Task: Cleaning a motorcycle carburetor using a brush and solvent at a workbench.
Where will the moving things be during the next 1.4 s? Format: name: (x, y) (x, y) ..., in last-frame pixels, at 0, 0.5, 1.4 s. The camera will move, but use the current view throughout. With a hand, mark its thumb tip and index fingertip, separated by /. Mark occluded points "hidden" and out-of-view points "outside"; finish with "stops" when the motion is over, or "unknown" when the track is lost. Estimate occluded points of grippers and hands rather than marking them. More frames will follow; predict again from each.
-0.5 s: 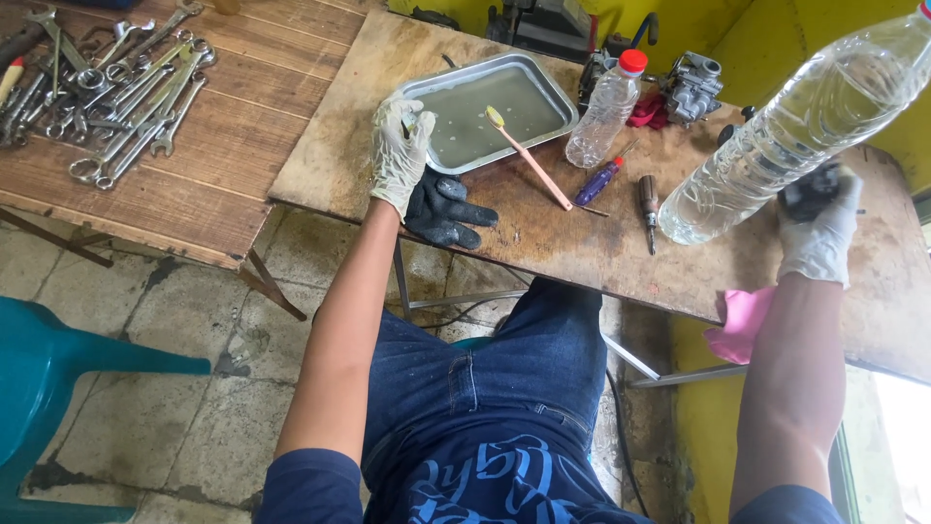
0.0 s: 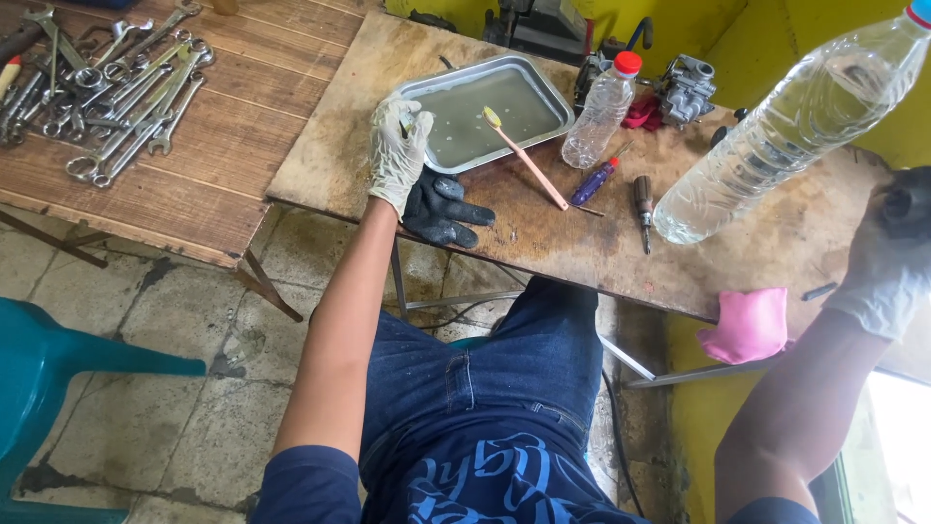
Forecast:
dark metal carburetor body: (905, 204) (675, 255) (513, 199)
right hand: outside/(924, 179) (688, 230)/(670, 225) (498, 196)/(519, 171)

